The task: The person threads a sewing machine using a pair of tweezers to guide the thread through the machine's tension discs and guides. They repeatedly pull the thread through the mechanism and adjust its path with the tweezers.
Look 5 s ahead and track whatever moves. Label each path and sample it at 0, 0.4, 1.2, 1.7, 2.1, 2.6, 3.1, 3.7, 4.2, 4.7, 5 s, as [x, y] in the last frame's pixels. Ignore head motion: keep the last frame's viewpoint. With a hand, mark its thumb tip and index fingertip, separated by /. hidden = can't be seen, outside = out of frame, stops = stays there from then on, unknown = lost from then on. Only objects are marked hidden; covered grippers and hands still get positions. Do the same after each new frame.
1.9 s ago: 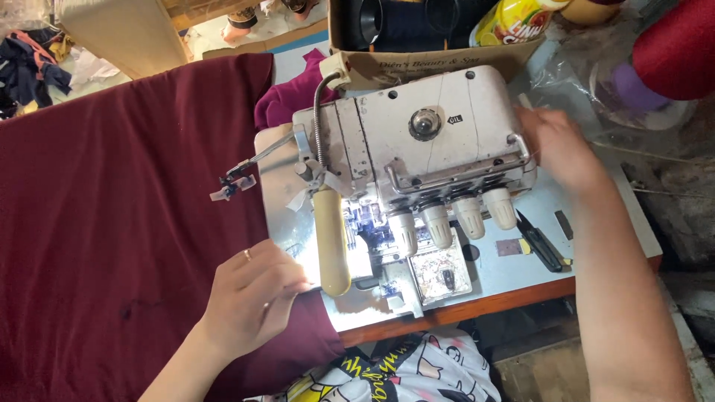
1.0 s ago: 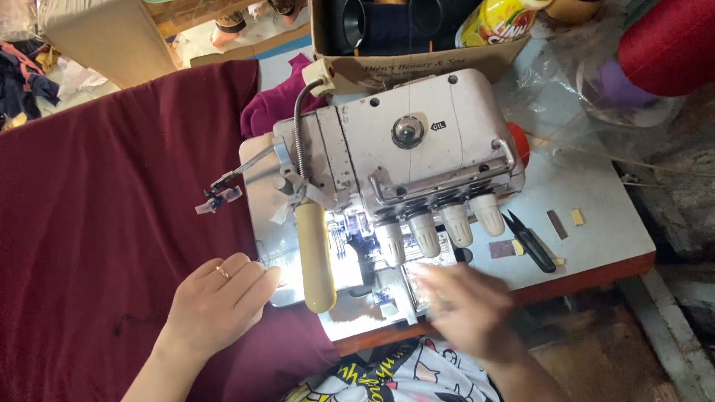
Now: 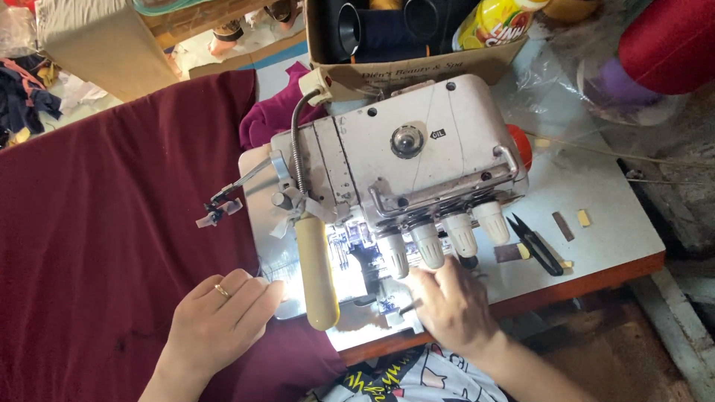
metal tweezers: [416, 304] [444, 324] [437, 285] [454, 285] [455, 291] [452, 284] [452, 286] [424, 297] [422, 289] stops
left hand: [257, 278]/[274, 291] [265, 279]/[266, 292] [254, 272]/[270, 288] [265, 275]/[268, 282] [249, 285]/[249, 293] [237, 263]/[233, 254] [297, 252]/[309, 239] [285, 253]/[290, 261] [286, 245]/[290, 259] [283, 247]/[291, 260] [279, 250]/[287, 264]
right hand: [418, 282]/[418, 268] [506, 353]/[444, 303] [415, 288]/[412, 277] [427, 284]/[420, 276] [429, 286]/[423, 275] [426, 280]/[424, 274] [424, 280]/[422, 274] [407, 282]/[404, 277] [412, 279]/[411, 274] stops

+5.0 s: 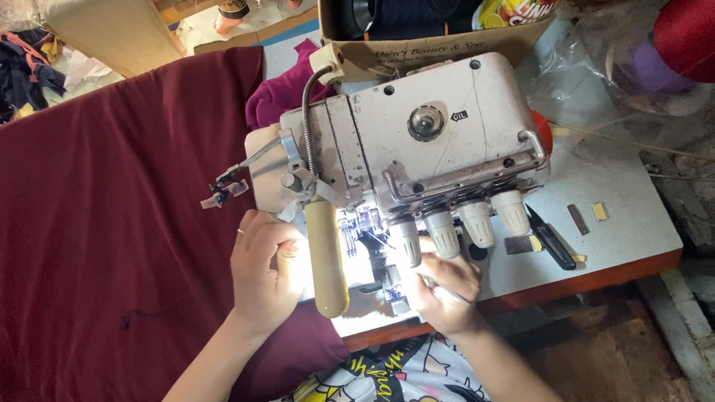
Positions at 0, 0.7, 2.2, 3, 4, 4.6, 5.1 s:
metal tweezers: [429, 277] [426, 273] [478, 314] [466, 294] [511, 302] [502, 308] [513, 288]
left hand: [285, 232]/[293, 247] [245, 240]/[259, 249] [272, 280]/[276, 281] [245, 287]/[260, 290] [279, 250]/[258, 242] [252, 345]/[272, 357] [244, 345]/[252, 354]
right hand: [415, 264]/[419, 262] [415, 264]/[416, 256] [450, 296]/[446, 284] [441, 280]/[435, 269] [509, 307]/[502, 291] [477, 300]/[475, 294] [473, 268]/[478, 254]

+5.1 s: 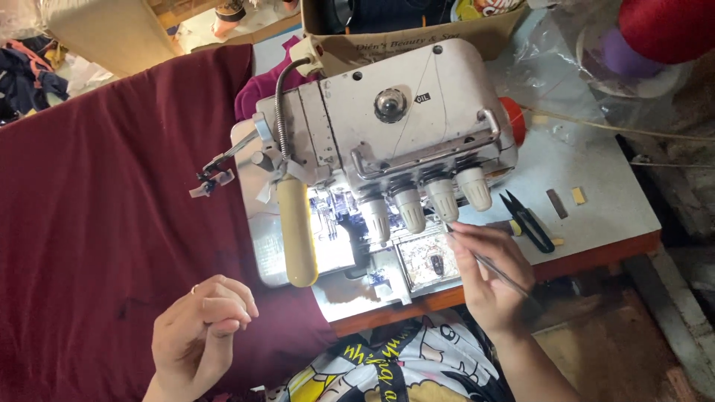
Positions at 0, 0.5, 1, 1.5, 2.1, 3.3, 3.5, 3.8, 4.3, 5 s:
metal tweezers: [489, 266] [466, 285] [434, 279] [426, 277] [416, 272] [446, 321] [436, 320] [436, 318] [427, 311] [496, 204]
red handwheel: [513, 121] [513, 121] [513, 121] [513, 121] [513, 121] [513, 121] [513, 121] [513, 121] [513, 121] [506, 105]
left hand: [229, 318]/[238, 327] [226, 315]/[236, 322] [186, 317]/[204, 322] [229, 282]/[217, 287] [223, 260]/[206, 268] [251, 262]/[251, 263] [287, 239]/[292, 219] [296, 254]/[292, 203] [284, 225]/[295, 211] [291, 247]/[296, 209]
right hand: [453, 248]/[456, 234] [433, 263]/[433, 255] [410, 264]/[408, 254] [402, 266]/[398, 258] [397, 258]/[392, 248] [416, 300]/[415, 288] [414, 307]/[412, 295] [411, 305]/[412, 294] [403, 299]/[400, 286] [523, 107]/[500, 91]

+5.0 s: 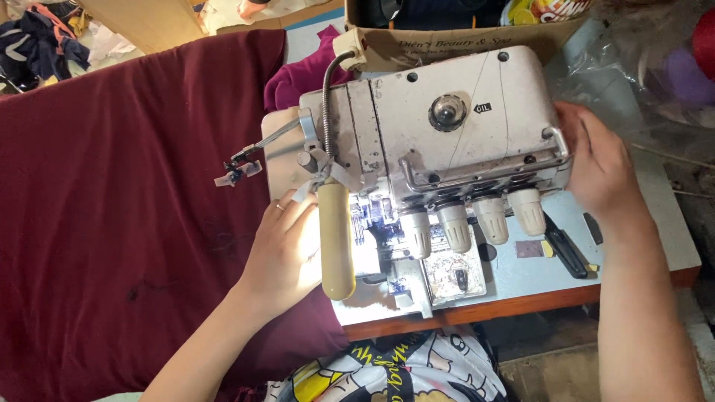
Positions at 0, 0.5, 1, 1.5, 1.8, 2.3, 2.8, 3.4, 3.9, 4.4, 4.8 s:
metal tweezers: [537, 226] [591, 157] [598, 168] [606, 173] [498, 299] [440, 280] [458, 290] hidden hidden hidden hidden
left hand: [312, 247]/[322, 209] [312, 243]/[326, 203] [318, 244]/[316, 211] [316, 249]/[310, 230] [310, 251]/[300, 235] [312, 249]/[305, 233] [314, 245]/[298, 237] [321, 257]/[301, 241] [328, 239]/[318, 247] [335, 228]/[331, 236] [314, 226]/[310, 250]
right hand: [576, 125]/[551, 105] [572, 150]/[565, 129] [574, 163]/[570, 146] [578, 163]/[588, 132] [593, 298]/[517, 273] [426, 279]/[428, 271] [440, 281]/[442, 276] [370, 263]/[360, 235] [377, 258]/[380, 245] [368, 273]/[378, 244] [380, 344]/[380, 348]

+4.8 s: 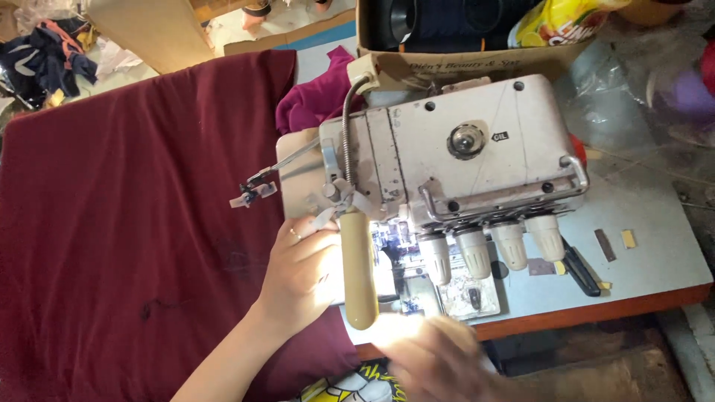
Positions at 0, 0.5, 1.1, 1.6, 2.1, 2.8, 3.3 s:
metal tweezers: hidden [480, 315] [471, 305] [482, 310] [487, 316] [510, 335] hidden
hinged metal cloth plate: [305, 190] [305, 190] [305, 190] [305, 190] [305, 190] [305, 190] [311, 230]
left hand: [331, 246]/[326, 270] [353, 256]/[345, 254] [352, 252]/[318, 269] [334, 256]/[324, 257] [312, 244]/[313, 243] [397, 331]/[341, 271] [389, 290]/[344, 261]
right hand: [398, 366]/[398, 370] [443, 297]/[444, 288] [444, 293]/[441, 288] [452, 298]/[449, 291] [454, 300]/[450, 292] [482, 320]/[451, 319] [404, 306]/[389, 278]

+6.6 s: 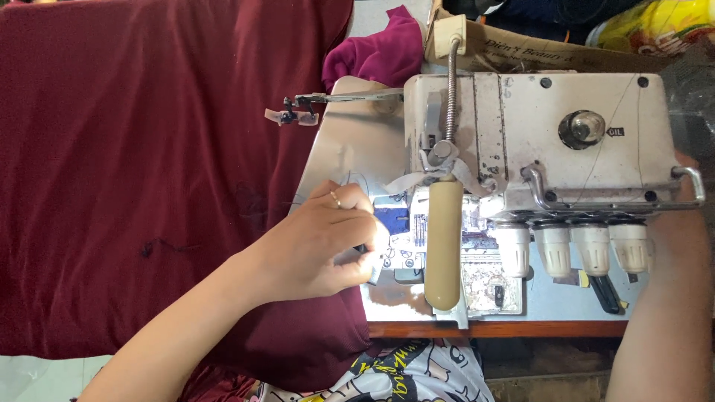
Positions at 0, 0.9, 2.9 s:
hinged metal cloth plate: [352, 151] [358, 143] [358, 177]
thin dark thread: [353, 184] hidden [349, 213]
left hand: [370, 253]/[361, 252] [362, 227]/[368, 227] [336, 257]/[341, 257]

